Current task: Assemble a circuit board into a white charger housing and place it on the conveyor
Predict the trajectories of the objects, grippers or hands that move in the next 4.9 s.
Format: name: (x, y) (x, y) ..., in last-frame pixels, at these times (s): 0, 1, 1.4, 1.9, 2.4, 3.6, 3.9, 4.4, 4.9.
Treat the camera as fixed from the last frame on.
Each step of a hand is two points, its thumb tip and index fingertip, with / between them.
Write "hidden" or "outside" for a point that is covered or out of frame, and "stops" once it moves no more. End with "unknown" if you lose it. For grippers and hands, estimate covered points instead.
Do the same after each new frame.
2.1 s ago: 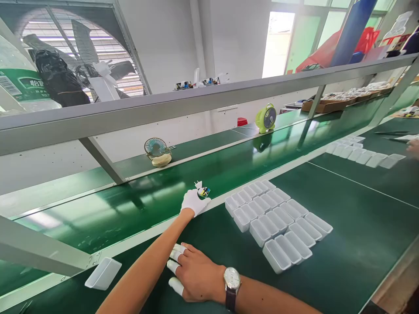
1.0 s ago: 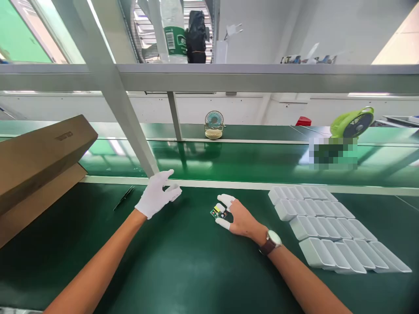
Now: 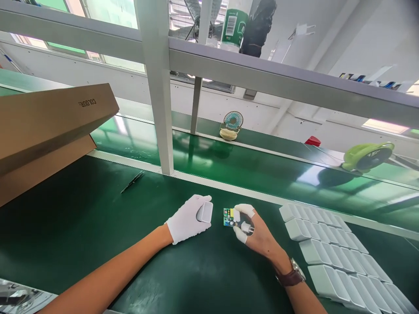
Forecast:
circuit board with attached plug: (232, 217) (221, 223) (220, 224) (221, 223) (221, 223) hidden hidden hidden hidden
white charger housing: (205, 212) (207, 224) (207, 224) (208, 224) (209, 225) (221, 225) (219, 228) (220, 226) (216, 222)
left hand: (207, 223)/(210, 199) (209, 233)/(217, 208) (210, 234)/(218, 210) (211, 233)/(219, 211) (211, 231)/(218, 212) (207, 225)/(220, 218) (207, 234)/(214, 216) (211, 220)/(215, 213) (209, 216)/(210, 196)
right hand: (238, 229)/(235, 209) (229, 238)/(228, 214) (227, 240)/(227, 215) (228, 239)/(227, 216) (228, 239)/(227, 215) (225, 232)/(224, 214) (222, 238)/(217, 225) (220, 238)/(213, 225) (220, 235)/(212, 221)

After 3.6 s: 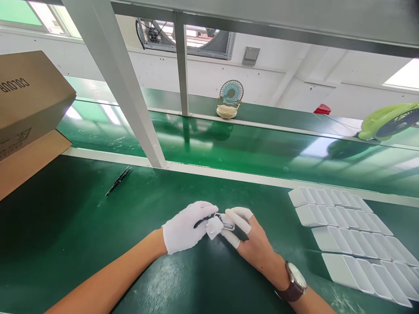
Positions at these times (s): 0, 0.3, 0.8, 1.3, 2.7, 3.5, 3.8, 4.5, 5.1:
white charger housing: (222, 223) (221, 226) (222, 225) (216, 221) (221, 221) (221, 223) (218, 216) (224, 224) (222, 214)
left hand: (206, 225)/(220, 216) (208, 233)/(214, 212) (210, 220)/(215, 210) (207, 217)/(207, 193) (217, 235)/(218, 204) (219, 227)/(222, 213) (215, 222)/(213, 202) (219, 233)/(221, 203) (217, 227)/(222, 206)
right hand: (227, 231)/(225, 212) (225, 237)/(218, 225) (223, 237)/(213, 225) (222, 235)/(211, 221) (230, 216)/(222, 213) (229, 213)/(217, 216) (229, 219)/(225, 207) (223, 221)/(213, 226) (230, 215)/(224, 209)

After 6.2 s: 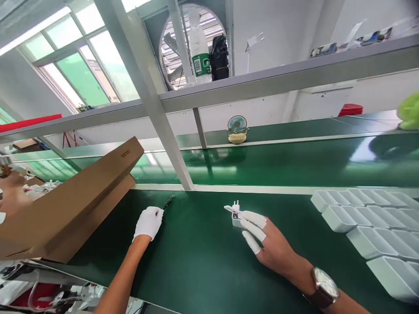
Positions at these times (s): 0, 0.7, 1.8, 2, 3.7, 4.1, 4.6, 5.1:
white charger housing: (238, 220) (240, 218) (234, 221) (235, 223) (233, 220) (233, 221) (232, 219) (232, 213)
black tweezers: (168, 204) (274, 209) (255, 227) (254, 228) (260, 217) (259, 220) (258, 219) (264, 211)
left hand: (164, 210)/(164, 218) (237, 223)/(225, 201) (227, 202)/(233, 211) (228, 204)/(234, 211) (222, 201)/(233, 206) (222, 202)/(232, 209) (221, 201)/(230, 209) (231, 200)/(231, 204)
right hand: (249, 235)/(239, 221) (270, 206)/(264, 206) (249, 237)/(245, 226) (250, 238)/(244, 228) (254, 227)/(252, 219) (251, 235)/(250, 220) (251, 231)/(249, 219) (259, 216)/(257, 208)

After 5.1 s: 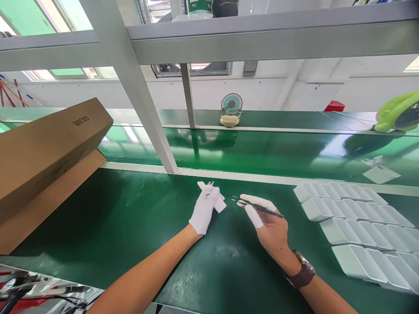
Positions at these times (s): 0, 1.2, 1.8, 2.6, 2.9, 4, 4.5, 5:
white charger housing: (218, 202) (220, 204) (220, 204) (220, 204) (232, 203) (249, 199) (217, 155) (250, 151)
black tweezers: (259, 208) (167, 182) (140, 187) stops
left hand: (218, 190)/(218, 192) (171, 187)/(174, 186) (138, 190)/(142, 187) (193, 204)/(188, 184) (235, 199)/(231, 196) (233, 195)/(231, 193) (205, 164)/(202, 157) unknown
right hand: (248, 208)/(246, 200) (236, 219)/(238, 201) (238, 210)/(236, 194) (237, 211)/(231, 199) (235, 216)/(234, 197) (239, 210)/(234, 196) (236, 215)/(229, 205) (233, 215)/(230, 208)

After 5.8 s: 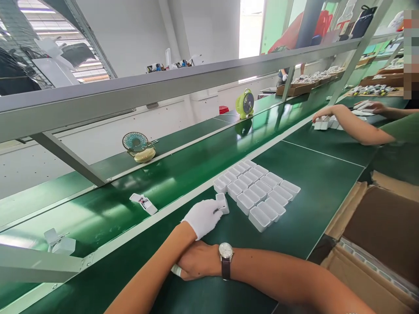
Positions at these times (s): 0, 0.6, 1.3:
white charger housing: (222, 203) (145, 243) (145, 246)
left hand: (220, 211)/(220, 214) (139, 252)/(137, 252) (137, 253)/(123, 237)
right hand: (174, 267)/(170, 261) (173, 260)/(172, 239) (174, 248)/(171, 241)

